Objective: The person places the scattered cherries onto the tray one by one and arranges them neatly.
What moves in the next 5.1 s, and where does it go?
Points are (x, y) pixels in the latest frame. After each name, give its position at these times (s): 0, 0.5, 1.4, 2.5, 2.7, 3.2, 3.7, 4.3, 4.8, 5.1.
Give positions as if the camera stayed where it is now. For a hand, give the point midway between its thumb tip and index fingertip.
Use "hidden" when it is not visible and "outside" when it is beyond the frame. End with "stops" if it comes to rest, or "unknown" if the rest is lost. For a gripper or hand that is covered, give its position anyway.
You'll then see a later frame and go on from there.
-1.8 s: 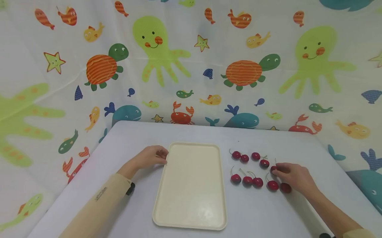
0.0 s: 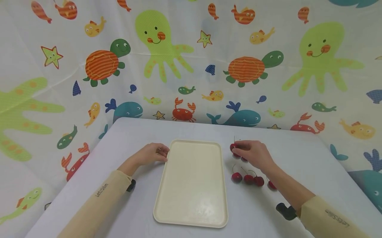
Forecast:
dark red cherry: (233, 147) (212, 146) (186, 146) (179, 149) stops
right hand: (232, 147) (209, 146) (181, 146) (174, 149) (174, 149) (174, 150) (174, 149) (176, 147) (184, 143) (189, 141)

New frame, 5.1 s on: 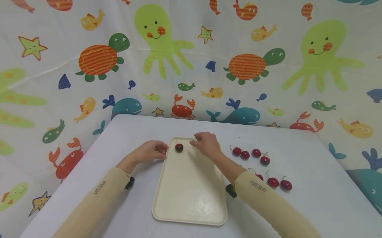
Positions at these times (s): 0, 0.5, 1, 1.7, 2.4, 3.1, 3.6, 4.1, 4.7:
red cherry: (236, 151) (236, 151) (236, 151) (236, 151) (235, 150) (233, 146) (228, 143) (216, 143) (201, 144)
right hand: (189, 139) (206, 139) (224, 144) (236, 148) (231, 149) (229, 146) (224, 144) (212, 142) (196, 144)

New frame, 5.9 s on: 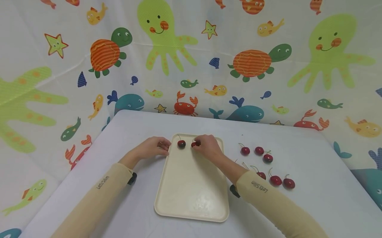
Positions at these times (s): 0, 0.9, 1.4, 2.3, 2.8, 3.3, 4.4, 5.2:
right hand: (190, 145) (189, 145) (193, 140) (226, 137) (251, 139) (269, 145) (266, 156) (268, 154)

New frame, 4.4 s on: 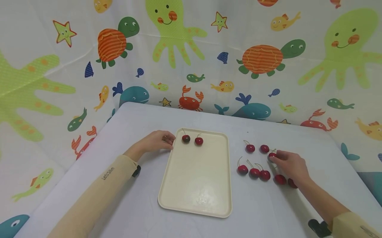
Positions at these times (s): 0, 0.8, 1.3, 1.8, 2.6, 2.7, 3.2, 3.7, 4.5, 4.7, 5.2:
red cherry: (272, 157) (275, 155) (273, 149) (254, 144) (231, 142) (229, 142) (220, 141) (215, 143) stops
right hand: (271, 157) (273, 154) (269, 147) (252, 144) (228, 141) (225, 141) (215, 141) (210, 143) stops

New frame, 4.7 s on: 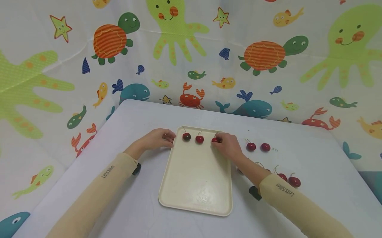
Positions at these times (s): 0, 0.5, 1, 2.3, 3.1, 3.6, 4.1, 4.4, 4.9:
right hand: (209, 141) (210, 140) (214, 138) (252, 149) (275, 153) (261, 148) (256, 145) (251, 146) (248, 145)

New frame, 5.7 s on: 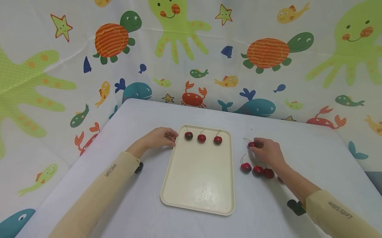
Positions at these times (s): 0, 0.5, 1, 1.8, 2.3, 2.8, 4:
red cherry: (251, 145) (249, 143) (230, 142) (192, 151) (188, 152) (185, 149) (185, 151)
right hand: (250, 145) (246, 143) (228, 142) (188, 151) (184, 151) stops

